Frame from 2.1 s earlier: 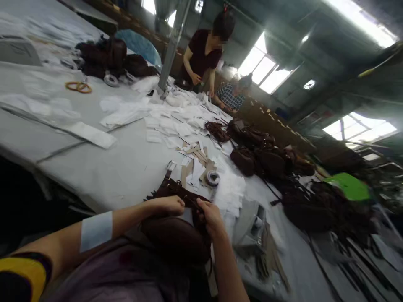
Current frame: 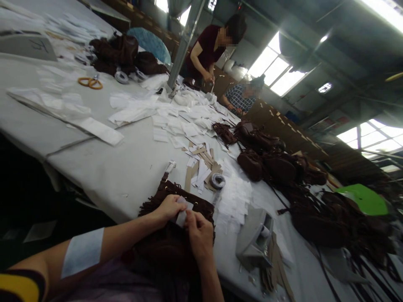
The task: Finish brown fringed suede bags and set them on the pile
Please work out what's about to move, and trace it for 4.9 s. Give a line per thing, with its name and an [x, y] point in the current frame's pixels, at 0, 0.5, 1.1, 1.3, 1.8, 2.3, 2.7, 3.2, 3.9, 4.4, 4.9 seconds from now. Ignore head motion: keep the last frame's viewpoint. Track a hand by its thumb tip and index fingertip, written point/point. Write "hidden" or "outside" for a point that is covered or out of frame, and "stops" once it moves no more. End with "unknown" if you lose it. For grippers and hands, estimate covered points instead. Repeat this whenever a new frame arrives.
brown fringed suede bag: [173, 228] [174, 228] [175, 231] [176, 231] [176, 227] [181, 230] [177, 228] [175, 228] [180, 225] [177, 225] [173, 227]
small white wrapping sheet: [184, 211] [183, 203] [189, 204] stops
tan cardboard strip: hidden hidden hidden hidden [217, 275] [239, 253] [286, 263] hidden hidden hidden hidden
piece of clear tape: hidden hidden hidden hidden hidden hidden hidden hidden [223, 231] [189, 201] hidden
left hand: [190, 203]/[185, 206] [191, 204]/[187, 202] [187, 211]/[191, 203] [188, 213]/[192, 204] [189, 207]/[184, 211] [192, 206]/[185, 210] [190, 205]/[181, 212] [189, 206]/[180, 213] [190, 205]/[183, 211] [189, 206]/[185, 210] [190, 204]/[186, 207]
right hand: [188, 210]/[185, 214] [191, 199]/[189, 208] [191, 199]/[191, 208] [193, 199]/[191, 209] [225, 219]/[218, 221] [246, 277]/[242, 273] [295, 261]/[289, 264] unknown

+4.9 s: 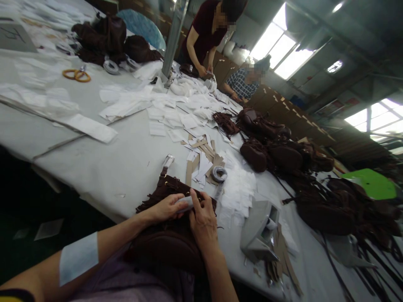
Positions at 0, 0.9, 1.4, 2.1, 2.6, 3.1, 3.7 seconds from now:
brown fringed suede bag: [173, 228] [176, 231] [176, 230] [174, 230] [177, 231] [174, 231] [175, 237]
small white wrapping sheet: [187, 201] [183, 207] [182, 210] [183, 210] [185, 210] [185, 207] [185, 206]
piece of clear tape: hidden hidden hidden [274, 263] [211, 231] [184, 211] hidden
left hand: [190, 203]/[186, 207] [184, 209]/[181, 210] [183, 211]/[179, 212] [183, 212]/[179, 211] [186, 213]/[181, 212] [184, 209]/[180, 210] [183, 197]/[182, 210]
right hand: [194, 207]/[192, 193] [191, 217]/[183, 202] [243, 233]/[246, 221] [276, 265]/[269, 265] [213, 231]/[209, 233] [184, 207]/[184, 223] [184, 214]/[179, 215]

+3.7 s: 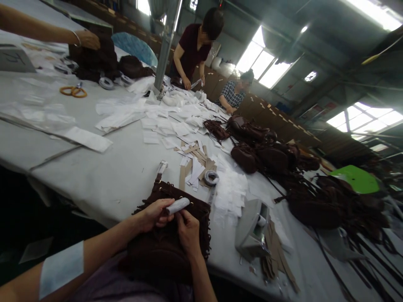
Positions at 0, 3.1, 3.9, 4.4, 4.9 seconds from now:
brown fringed suede bag: [315, 206] [316, 205] [377, 192] [230, 200] [172, 234]
right hand: [177, 213]/[173, 215] [321, 206]/[317, 199] [389, 178]/[381, 174] [224, 213]/[216, 203] [229, 220]/[226, 221]

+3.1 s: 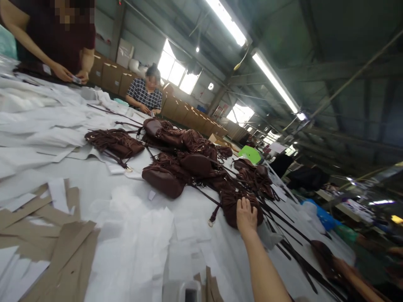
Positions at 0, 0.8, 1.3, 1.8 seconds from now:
brown fringed suede bag: [239, 208] [306, 211] hidden hidden
right hand: [244, 210]/[239, 200] [310, 192]/[297, 183] unknown

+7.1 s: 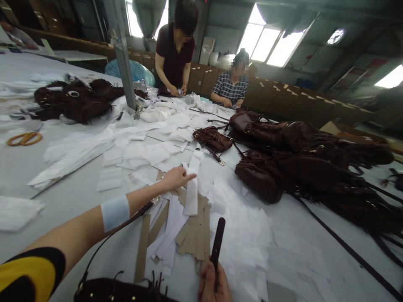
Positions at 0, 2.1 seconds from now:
long translucent white sleeve: [193, 183] outside

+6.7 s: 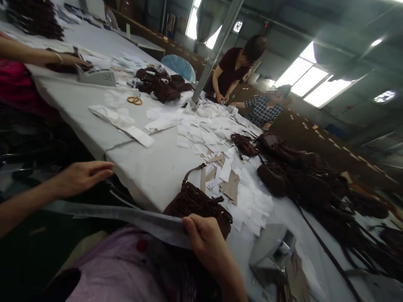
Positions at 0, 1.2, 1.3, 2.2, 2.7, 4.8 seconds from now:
brown fringed suede bag: [198, 216] [205, 210] [200, 210] [187, 217] [184, 228] [185, 235]
long translucent white sleeve: [129, 217] [162, 169] [150, 173] [168, 183] [178, 188] [131, 171]
right hand: [186, 219]/[190, 241] [234, 168]/[239, 184] [224, 172]/[228, 187] [210, 192]/[216, 207] [205, 217]/[213, 206] [234, 223]/[234, 221]

